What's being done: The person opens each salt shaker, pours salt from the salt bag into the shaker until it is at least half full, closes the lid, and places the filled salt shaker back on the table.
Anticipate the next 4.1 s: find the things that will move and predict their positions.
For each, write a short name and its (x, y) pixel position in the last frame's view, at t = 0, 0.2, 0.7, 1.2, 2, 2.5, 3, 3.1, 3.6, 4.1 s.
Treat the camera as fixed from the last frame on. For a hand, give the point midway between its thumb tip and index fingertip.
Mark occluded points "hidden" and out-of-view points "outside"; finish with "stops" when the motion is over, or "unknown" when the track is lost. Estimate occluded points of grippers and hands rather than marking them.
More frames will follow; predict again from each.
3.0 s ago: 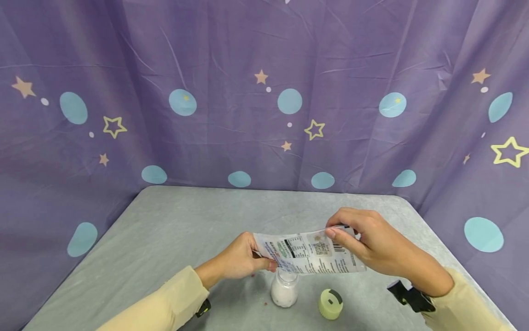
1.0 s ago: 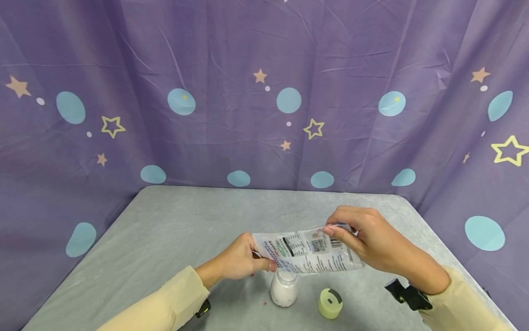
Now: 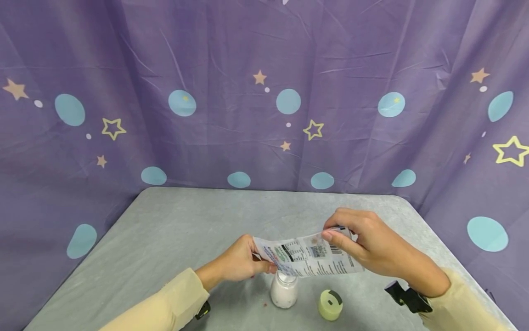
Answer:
left hand: (274, 266) (274, 266) (274, 266) (274, 265) (272, 264) (272, 260) (270, 258) (270, 257) (273, 253) (279, 239)
right hand: (319, 237) (318, 238) (319, 238) (322, 238) (331, 241) (339, 244) (343, 250) (343, 251) (342, 254) (340, 257)

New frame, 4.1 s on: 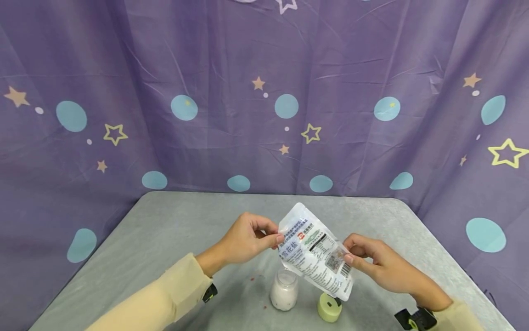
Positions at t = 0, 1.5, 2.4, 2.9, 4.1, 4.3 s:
white printed salt bag: (316, 251) (307, 235) (307, 234) (305, 233) (307, 237) (308, 237)
left hand: (277, 240) (285, 215) (295, 211) (294, 209) (278, 215) (271, 217)
right hand: (338, 258) (321, 251) (307, 244) stops

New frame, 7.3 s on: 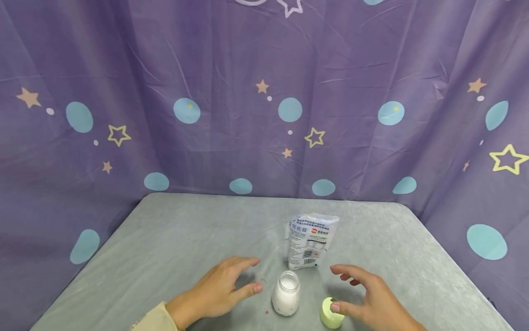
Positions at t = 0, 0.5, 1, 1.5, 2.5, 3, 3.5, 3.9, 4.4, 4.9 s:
light green shaker lid: (331, 313) (331, 313) (331, 313) (332, 312) (328, 304) (325, 297) (323, 293) (321, 290) (320, 286) (315, 283)
left hand: (254, 272) (256, 276) (256, 277) (255, 278) (263, 290) (270, 294) (275, 296) (278, 296) (284, 298) (287, 298)
right hand: (324, 288) (325, 297) (325, 305) (324, 310) (320, 302) (318, 298) (315, 294) (313, 289) (313, 285) (308, 281)

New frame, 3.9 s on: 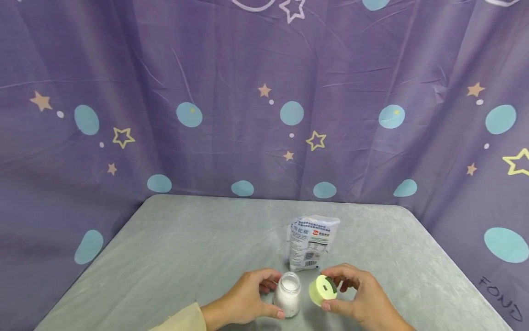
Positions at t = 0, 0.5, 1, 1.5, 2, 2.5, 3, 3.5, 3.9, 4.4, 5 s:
light green shaker lid: (322, 291) (322, 287) (316, 283) (310, 278) (305, 275) (299, 275) (296, 276) (292, 278) (292, 279) (293, 279) (301, 280)
left hand: (280, 296) (285, 298) (289, 299) (290, 300) stops
right hand: (315, 290) (314, 285) (309, 282) (302, 278) (296, 275) (290, 275) (286, 277) (282, 279) (282, 281) (284, 281) (292, 280)

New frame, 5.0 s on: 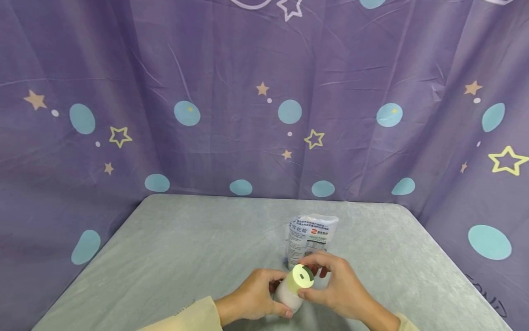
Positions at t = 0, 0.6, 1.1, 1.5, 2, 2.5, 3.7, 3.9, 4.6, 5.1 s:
right hand: (291, 279) (293, 281) (294, 282) (295, 284) (298, 284) (295, 280) (296, 282) (297, 284) (300, 285) (296, 281)

